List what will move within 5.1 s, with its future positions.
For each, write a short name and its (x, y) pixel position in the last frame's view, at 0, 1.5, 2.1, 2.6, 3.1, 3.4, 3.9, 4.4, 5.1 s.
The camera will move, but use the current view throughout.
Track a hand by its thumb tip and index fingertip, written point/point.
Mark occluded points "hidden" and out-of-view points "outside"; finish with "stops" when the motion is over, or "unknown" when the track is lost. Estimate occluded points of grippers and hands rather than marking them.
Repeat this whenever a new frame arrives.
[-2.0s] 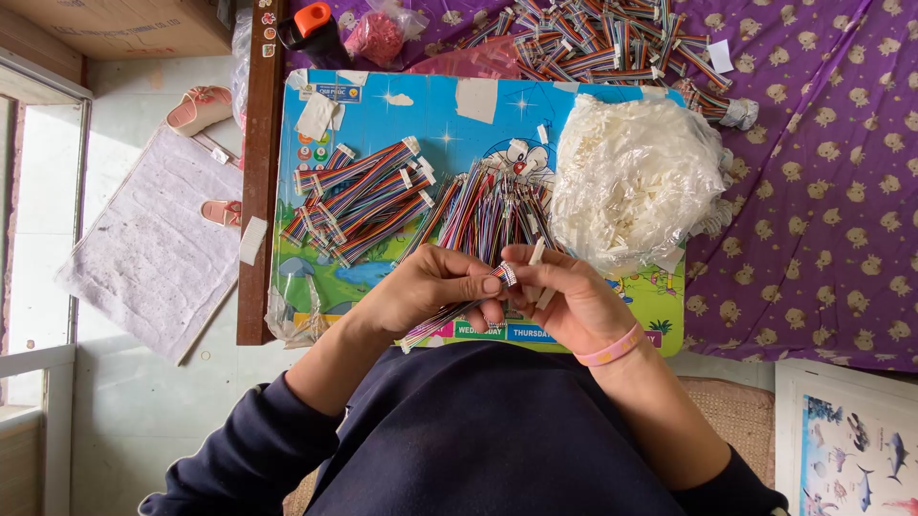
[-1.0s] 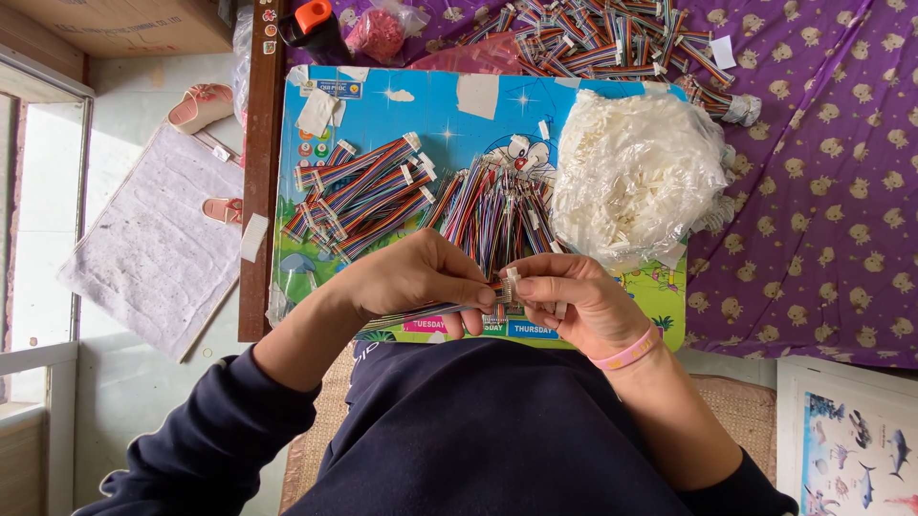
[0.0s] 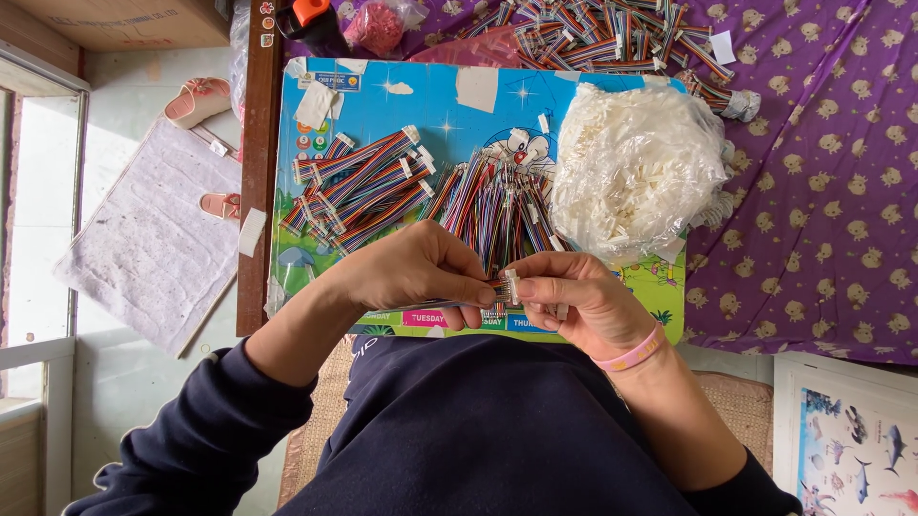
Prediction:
right hand: (521, 291)/(509, 276) (520, 300)/(509, 284) (518, 296)/(509, 282) (516, 301)/(507, 285) (520, 300)/(509, 287) (516, 308)/(505, 296) (519, 302)/(511, 291) (514, 306)/(505, 293) (515, 296)/(507, 284)

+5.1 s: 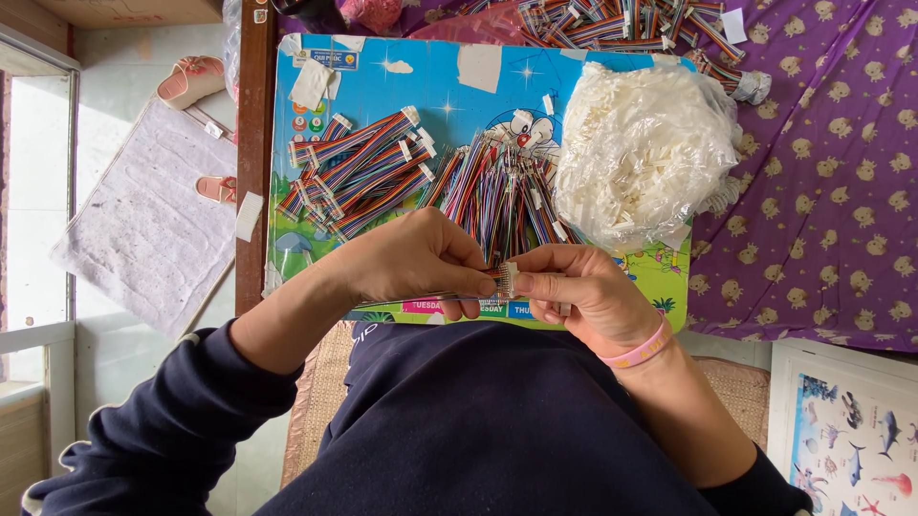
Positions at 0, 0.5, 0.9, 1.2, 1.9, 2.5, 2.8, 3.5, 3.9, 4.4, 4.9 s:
multicolored ribbon cable: (433, 297) (434, 297) (440, 297) (442, 293) (448, 289) (442, 268) (433, 243) (454, 263) (465, 264) (450, 253) (448, 251)
small white connector housing: (511, 278) (512, 279) (514, 276) (510, 277) (517, 274) (513, 260) (516, 236) (525, 254) (530, 241) stops
left hand: (490, 289)/(491, 297) (491, 290)/(490, 298) (492, 290)/(489, 298) (495, 289)/(491, 300) (502, 283)/(500, 303) (504, 270)/(498, 291) (496, 243)/(498, 255) (487, 231)/(485, 242) (534, 282)/(524, 246) (510, 253)/(504, 251) (517, 248)/(508, 251)
right hand: (518, 284)/(510, 271) (516, 286)/(510, 273) (520, 280)/(514, 274) (506, 284)/(503, 275) (515, 285)/(510, 278) (510, 269)/(510, 265) (516, 251)/(519, 243) (523, 258)/(521, 247) (535, 239)/(521, 234) (543, 238)/(529, 235) (535, 239)/(521, 234)

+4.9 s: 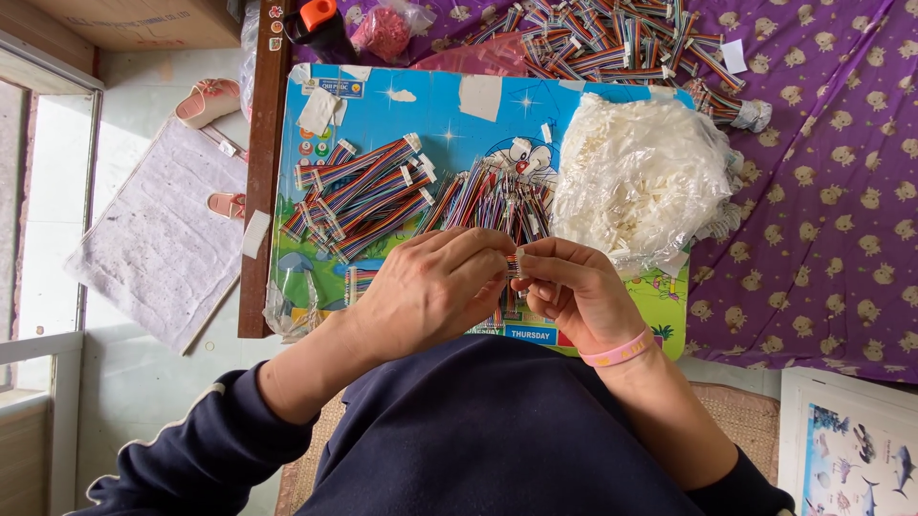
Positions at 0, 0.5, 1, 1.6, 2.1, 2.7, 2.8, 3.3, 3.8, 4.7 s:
multicolored ribbon cable: (436, 274) (427, 268) (351, 173) stops
multicolored ribbon cable: hidden hidden hidden (487, 193) (470, 197) (479, 281) (475, 272) (477, 276) (475, 269) (471, 276)
small white connector housing: (519, 259) (509, 256) (405, 171) stops
left hand: (505, 272)/(496, 275) (493, 260)/(492, 262) (432, 240)/(412, 236) (459, 202)/(486, 209) (476, 160)/(489, 175) (529, 244)/(522, 265) (515, 243)/(512, 256) (524, 246)/(522, 265) (526, 234)/(522, 247) (520, 234)/(520, 247)
right hand: (528, 262)/(515, 257) (516, 257)/(505, 254) (540, 234)/(523, 230) (489, 265)/(477, 269) (492, 276)/(495, 290) (533, 223)/(521, 206) (517, 297)/(508, 274) (516, 502)/(552, 486) (560, 204)/(544, 198) (534, 216)/(519, 209)

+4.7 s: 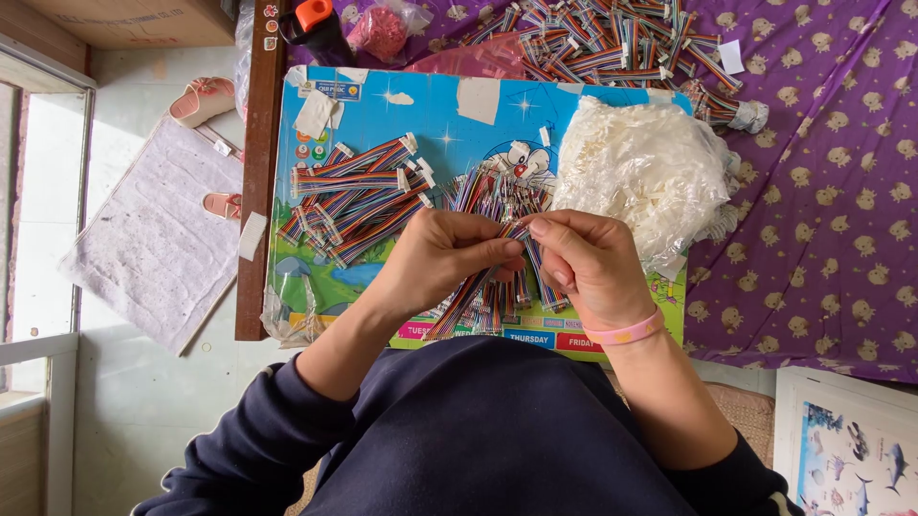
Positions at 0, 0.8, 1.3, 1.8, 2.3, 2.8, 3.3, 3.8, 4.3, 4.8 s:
multicolored ribbon cable: (470, 287) (474, 297) (476, 299) (464, 271) (470, 291) (461, 296) (447, 296) (437, 292) stops
left hand: (519, 245)/(520, 258) (525, 261)/(523, 276) (526, 265)/(520, 285) (499, 234)/(499, 255) (529, 281)/(525, 290) (519, 289)/(517, 300) (510, 291)/(511, 299) (502, 286)/(499, 297) (500, 284)/(495, 305) (493, 282)/(490, 302)
right hand: (534, 226)/(518, 218) (524, 223)/(511, 225) (518, 223)/(507, 234) (544, 243)/(525, 209) (530, 260)/(508, 242) (537, 272)/(523, 265) (538, 276)/(525, 266) (527, 275)/(518, 269) (510, 278)/(510, 271) (507, 275)/(503, 271)

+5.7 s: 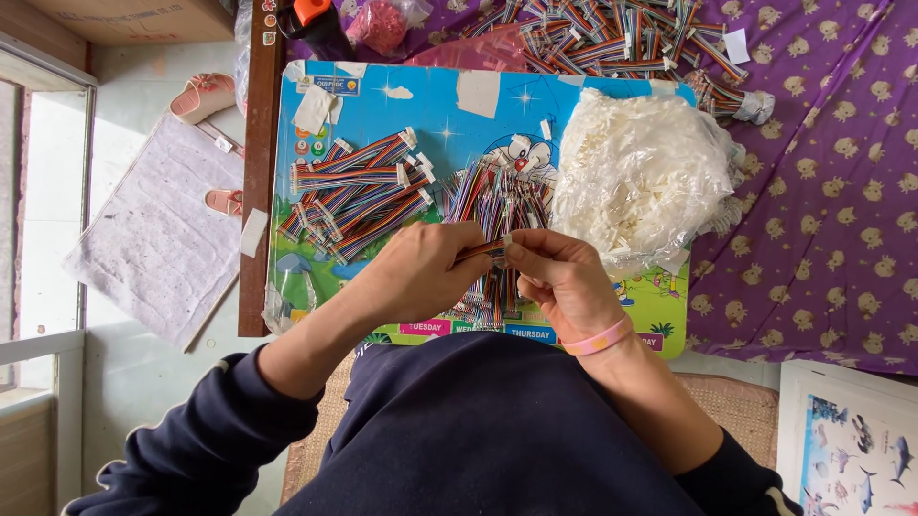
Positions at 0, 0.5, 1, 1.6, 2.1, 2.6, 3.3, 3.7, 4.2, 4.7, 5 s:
multicolored ribbon cable: (438, 269) (428, 278) (349, 171) stops
multicolored ribbon cable: hidden hidden hidden (522, 185) (490, 189) (482, 200) (488, 286) (478, 279) (460, 293) (442, 308) (432, 293)
small white connector housing: (508, 244) (494, 255) (407, 169) stops
small white connector housing: hidden hidden hidden hidden hidden hidden hidden hidden (531, 245) (510, 257) (518, 261)
left hand: (485, 254)/(472, 269) (480, 266)/(474, 277) (445, 249)/(424, 248) (506, 248)/(507, 257) (512, 187)/(522, 200) (480, 150)/(497, 162) (545, 248)/(533, 273) (536, 235)/(534, 254) (516, 272)/(521, 278) (500, 294)/(506, 298) (498, 286)/(500, 292)
right hand: (507, 246)/(502, 241) (494, 259)/(489, 252) (541, 217)/(531, 212) (514, 271)/(523, 285) (510, 281)/(516, 297) (511, 296)/(520, 314) (542, 211)/(523, 218) (540, 205)/(523, 223) (532, 253)/(518, 205) (520, 266)/(503, 253) (529, 268)/(515, 253)

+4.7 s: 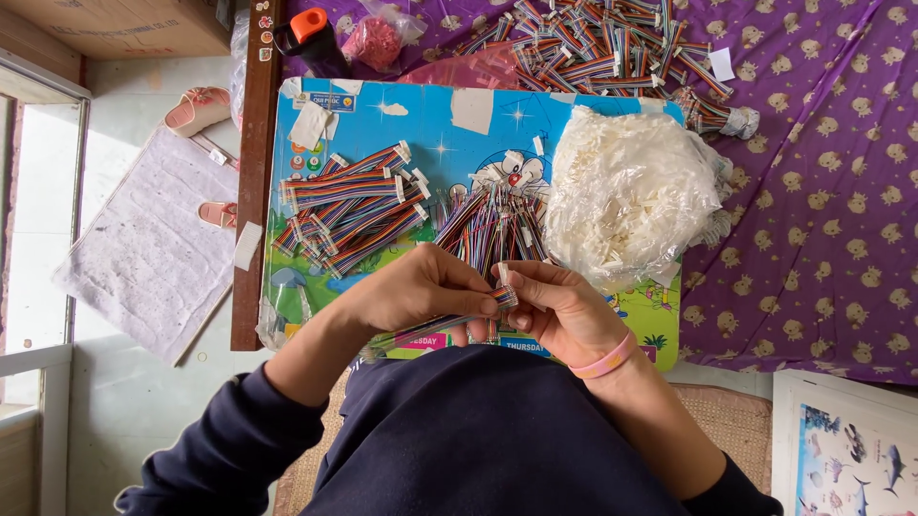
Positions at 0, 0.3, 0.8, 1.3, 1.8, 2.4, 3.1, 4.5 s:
multicolored ribbon cable: (436, 324) (426, 310) (427, 304) (425, 307) (432, 306) (429, 303) (434, 284) (331, 185)
left hand: (493, 311)/(499, 314) (492, 303)/(493, 309) (493, 303)/(494, 309) (494, 302)/(493, 309) (494, 300)/(491, 313) (484, 298)/(484, 317) (488, 274)/(476, 298) (428, 201)/(432, 191)
right hand: (514, 282)/(497, 268) (522, 284)/(509, 269) (523, 287)/(511, 273) (518, 290)/(510, 282) (517, 292)/(513, 285) (501, 298)/(502, 291) (509, 279)/(508, 271) (635, 179)/(629, 179)

